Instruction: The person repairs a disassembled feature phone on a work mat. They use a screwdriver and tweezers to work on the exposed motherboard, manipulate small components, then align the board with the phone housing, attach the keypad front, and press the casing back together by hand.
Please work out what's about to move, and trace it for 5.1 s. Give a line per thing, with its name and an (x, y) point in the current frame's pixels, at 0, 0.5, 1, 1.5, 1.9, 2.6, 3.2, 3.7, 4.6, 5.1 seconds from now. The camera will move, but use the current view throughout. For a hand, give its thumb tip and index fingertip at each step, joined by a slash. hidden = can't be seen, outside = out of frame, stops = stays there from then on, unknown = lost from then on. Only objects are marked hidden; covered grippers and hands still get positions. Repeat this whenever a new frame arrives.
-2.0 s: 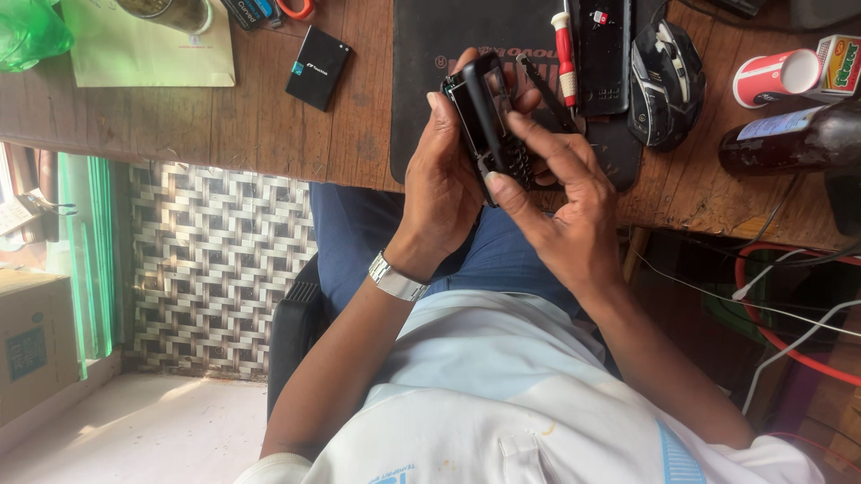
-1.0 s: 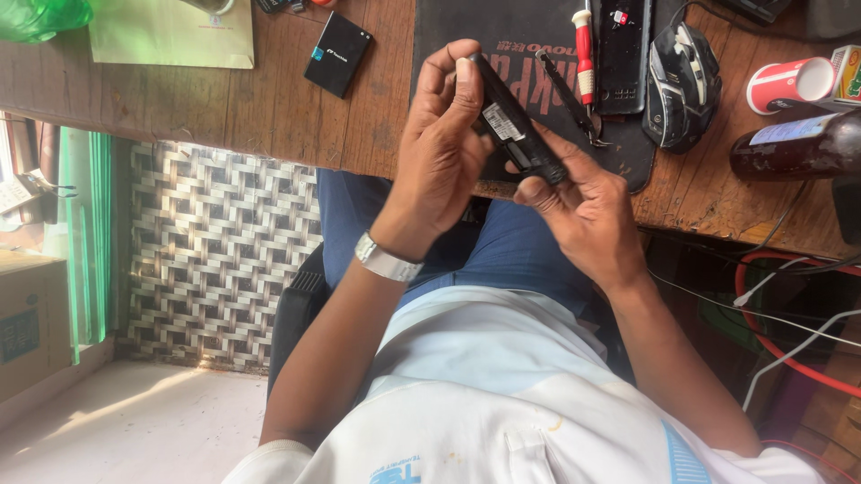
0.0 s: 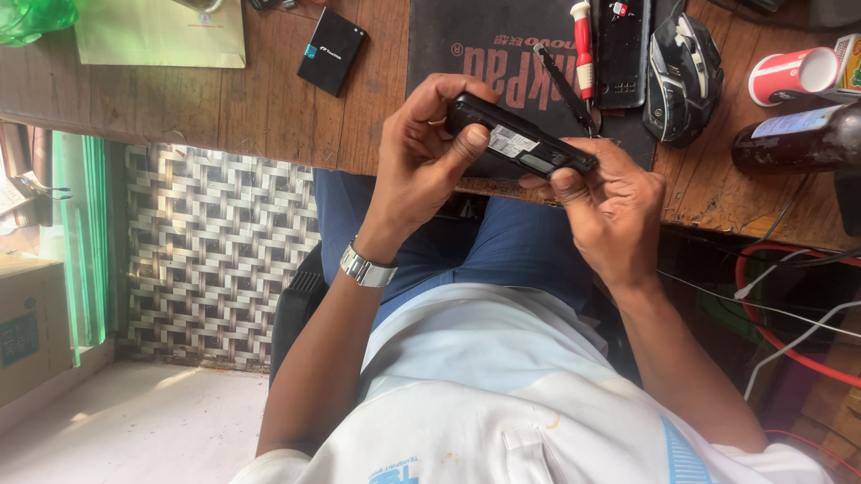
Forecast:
black feature phone body: (521, 141) (517, 105) (521, 101) (505, 107) (493, 111) (485, 120) (490, 118) (497, 101) stops
left hand: (494, 136)/(491, 98) (521, 141)/(513, 103) (509, 142)/(500, 104) (508, 141)/(486, 86) (487, 101)/(467, 48) (501, 66)/(492, 43) (460, 59)/(471, 30) (490, 88)/(468, 18) (491, 85)/(468, 10) (493, 85)/(467, 10)
right hand: (550, 167)/(545, 147) (541, 143)/(538, 114) (529, 147)/(535, 123) (519, 143)/(526, 131) (515, 142)/(522, 130) (502, 127)/(508, 126) (507, 131)/(513, 116) (573, 89)/(581, 55) outside (536, 124)/(530, 108)

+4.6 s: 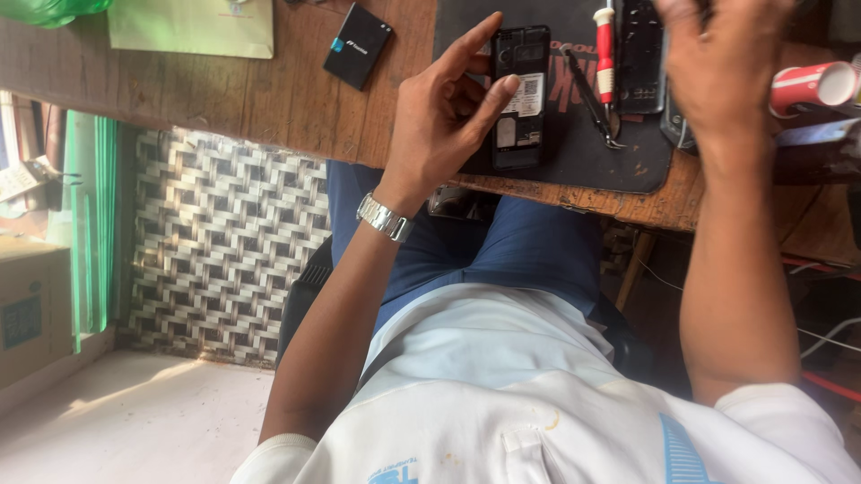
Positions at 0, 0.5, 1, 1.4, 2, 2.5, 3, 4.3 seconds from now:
black feature phone body: (519, 97) (519, 97) (518, 99) (518, 98) (519, 98) (523, 101) (524, 100) (519, 137)
small white SIM card: hidden (544, 126) (531, 129) (531, 130) (542, 108) (556, 106) (545, 112) (537, 146)
left hand: (512, 86)/(494, 12) (514, 86)/(493, 12) (513, 84)/(495, 13) (512, 84)/(494, 18) (513, 82)/(496, 15) (514, 88)/(501, 24) (512, 87)/(500, 29) (507, 74)/(538, 53)
right hand: outside (555, 126)/(550, 110) (535, 129)/(532, 111) (535, 127)/(531, 112) (544, 107)/(546, 96) (563, 96)/(568, 87) (550, 111)/(556, 101) (548, 151)/(548, 136)

